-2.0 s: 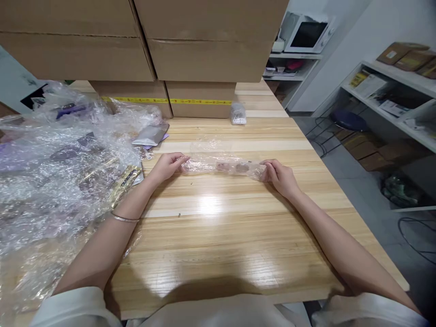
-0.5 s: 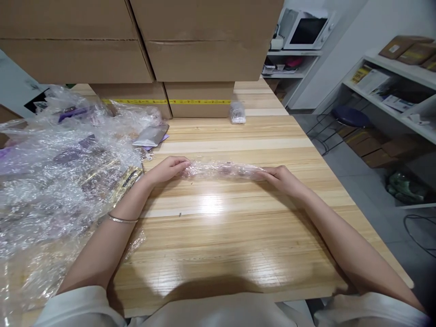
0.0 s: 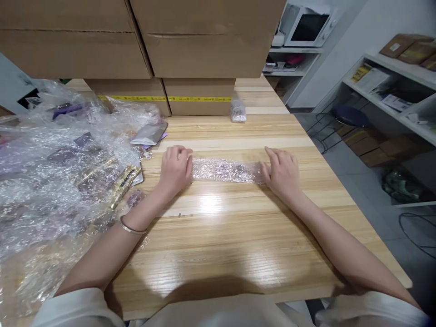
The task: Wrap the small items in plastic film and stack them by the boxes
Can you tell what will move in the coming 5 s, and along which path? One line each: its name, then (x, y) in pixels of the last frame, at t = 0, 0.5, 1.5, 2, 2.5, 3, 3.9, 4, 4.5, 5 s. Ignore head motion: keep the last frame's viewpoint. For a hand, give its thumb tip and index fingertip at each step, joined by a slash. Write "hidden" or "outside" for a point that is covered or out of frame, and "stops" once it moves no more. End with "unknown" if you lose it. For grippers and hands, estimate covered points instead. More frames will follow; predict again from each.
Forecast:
small pink items in clear plastic film: (227, 170) (223, 166) (241, 168) (229, 167) (231, 163) (241, 101) stops
clear plastic film sheet: (135, 114) (135, 114) (135, 114) (135, 114) (135, 114) (135, 114) (135, 114) (131, 117) (131, 117) (169, 104)
left hand: (192, 161)/(192, 157) (202, 176)/(200, 171) (242, 193)/(241, 170) (223, 178)/(235, 177) (228, 181)/(233, 182) (219, 172)/(224, 173) (162, 139)/(156, 125) (159, 136)/(150, 125) (161, 131)/(158, 130) (179, 119)/(183, 119)
right hand: (257, 164)/(261, 151) (230, 188)/(224, 170) (243, 183)/(252, 178) (228, 190)/(229, 165) (239, 170)/(234, 158) (246, 100)/(247, 102) (219, 134)/(226, 118) (218, 142)/(223, 129) (221, 154)/(224, 142) (220, 152)/(222, 137)

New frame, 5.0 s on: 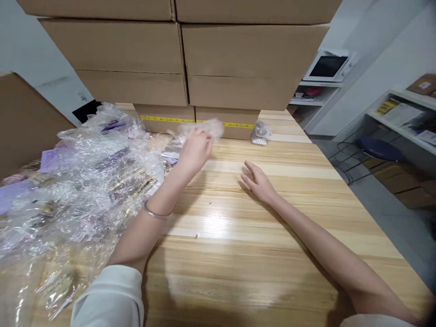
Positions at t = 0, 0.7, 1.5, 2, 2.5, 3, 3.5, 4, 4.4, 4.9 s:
clear plastic film sheet: (202, 129) (240, 177) (237, 201) (256, 184) (259, 184) (252, 193) (253, 208) stops
silver foil pouch with purple card: (173, 149) (173, 149) (173, 149) (173, 149) (173, 149) (173, 149) (173, 149) (181, 147) (193, 152) (275, 201)
left hand: (209, 143)/(212, 142) (203, 145)/(202, 144) (245, 172)/(247, 178) (208, 159)/(201, 164) (202, 175)/(196, 160) (229, 211)/(232, 201) (254, 269)/(255, 268) (186, 159)/(181, 150) (187, 157)/(190, 157) (226, 201)/(250, 191)
right hand: (242, 175)/(244, 161) (267, 170)/(273, 174) (277, 153)/(251, 166) (301, 162)/(299, 159) (313, 172)/(317, 159) (262, 179)/(262, 172) (257, 167)/(252, 158) (254, 171)/(251, 158) (252, 173)/(250, 157) (285, 191)/(268, 184)

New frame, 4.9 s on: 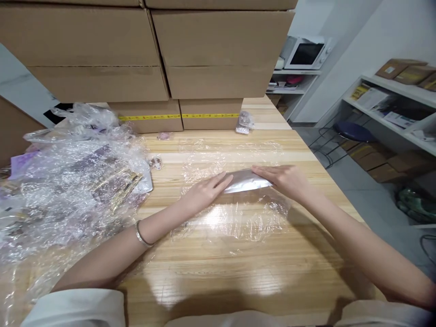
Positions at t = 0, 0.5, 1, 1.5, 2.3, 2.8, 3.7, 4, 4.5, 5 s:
clear plastic film sheet: (233, 193) (233, 193) (240, 182) (239, 174) (238, 174) (234, 171) (229, 170) (229, 172) (227, 169) (224, 169)
silver foil pouch with purple card: (244, 181) (241, 188) (243, 191) (244, 188) (237, 184) (235, 180) (229, 175) (229, 175) (227, 169) (223, 169)
left hand: (211, 190)/(233, 178) (225, 241)/(227, 214) (217, 190)/(218, 190) (232, 214)/(235, 187) (213, 190)/(224, 179) unknown
right hand: (265, 175)/(249, 170) (269, 218)/(248, 200) (269, 195)/(266, 199) (262, 177)/(268, 179) (261, 200)/(252, 178) (272, 181)/(260, 181) (264, 186)/(251, 170) (268, 179)/(261, 177) (260, 158)/(262, 163) (226, 177)/(223, 163)

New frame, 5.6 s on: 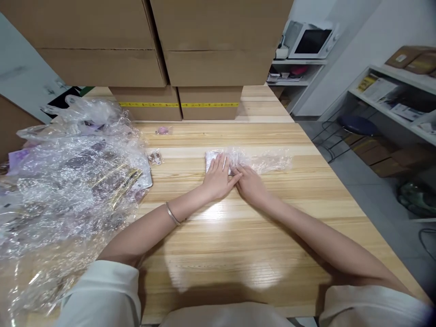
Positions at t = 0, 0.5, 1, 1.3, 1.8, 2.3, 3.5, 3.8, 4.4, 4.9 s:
clear plastic film sheet: (238, 162) (240, 161) (225, 159) (227, 165) (263, 129) hidden (247, 116) stops
silver foil pouch with purple card: (225, 163) (227, 164) (225, 160) (227, 165) (263, 129) hidden (246, 117) stops
clear plastic film sheet: hidden hidden hidden hidden (109, 155) (117, 153) (188, 158) (194, 169) (216, 146) (235, 162)
small clear packet with dark trinket: (155, 158) (155, 158) (155, 158) (155, 158) (155, 158) (155, 158) (206, 168) (216, 163) stops
left hand: (240, 175)/(229, 157) (241, 175)/(235, 161) (232, 174)/(235, 159) (216, 179)/(221, 164) (189, 144)/(192, 140) (151, 151)/(148, 148) (202, 160)/(204, 143) (187, 174)/(185, 144) (165, 153)/(164, 143) (207, 165)/(205, 145)
right hand: (233, 179)/(228, 168) (256, 153)/(250, 147) (219, 176)/(215, 157) (237, 185)/(231, 162) (261, 127)/(256, 133) unknown

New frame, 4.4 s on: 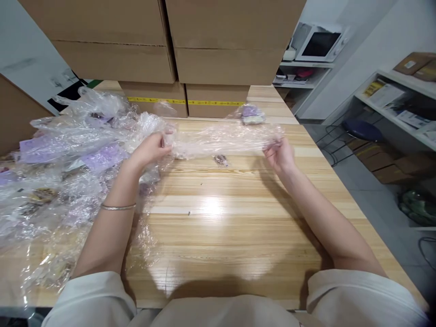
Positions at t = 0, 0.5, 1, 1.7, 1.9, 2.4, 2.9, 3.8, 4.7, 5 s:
clear plastic film sheet: (223, 141) (243, 156) (266, 170) (240, 193) (245, 194) (242, 203) (242, 203) (242, 203) (242, 203) (244, 186)
bunch of gold stick sachets: hidden (160, 157) (160, 157) (160, 157) (160, 157) (167, 154) (171, 152) (236, 185) (246, 193) (246, 193)
left hand: (171, 147)/(170, 137) (213, 160)/(211, 140) (232, 160)/(236, 175) (197, 168)/(200, 162) (198, 175)/(201, 171) (163, 161)/(154, 150) (178, 159)/(178, 147) (226, 192)/(242, 168) (204, 224)/(219, 233) (209, 196)/(212, 200)
right hand: (272, 133)/(277, 142) (269, 144)/(272, 145) (285, 142)/(241, 161) (280, 166)/(300, 144) (281, 156)/(300, 135) (240, 180)/(241, 160) (238, 182)/(239, 162) (228, 188)/(224, 174) (282, 249)/(256, 224) (289, 218)/(277, 204)

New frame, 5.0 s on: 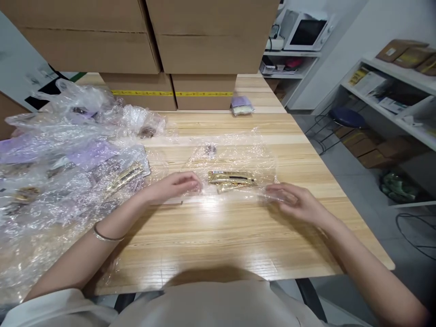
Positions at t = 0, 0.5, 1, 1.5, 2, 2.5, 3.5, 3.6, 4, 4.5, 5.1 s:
clear plastic film sheet: (232, 173) (231, 160) (231, 162) (231, 164) (230, 166) (232, 167) (231, 164) (230, 165) (226, 163) (225, 172) (229, 173)
bunch of gold stick sachets: (232, 180) (232, 180) (232, 180) (232, 180) (232, 180) (229, 178) (229, 167) (228, 168) (227, 166) (227, 171) (230, 170)
left hand: (199, 185)/(203, 189) (191, 161)/(188, 169) (199, 170)/(192, 174) (186, 162)/(183, 167) (209, 182)/(214, 168) (208, 183)/(221, 177) (201, 175)/(210, 161) (199, 183)/(214, 167) (188, 172)/(194, 172) (189, 167)/(187, 165) (191, 168)/(194, 175)
right hand: (275, 201)/(265, 188) (270, 141)/(260, 150) (266, 183)/(274, 155) (287, 163)/(283, 170) (252, 186)/(248, 165) (247, 187)/(235, 174) (258, 181)/(250, 168) (253, 188)/(244, 172) (262, 174)/(251, 168) (264, 172)/(266, 169) (268, 175)/(261, 175)

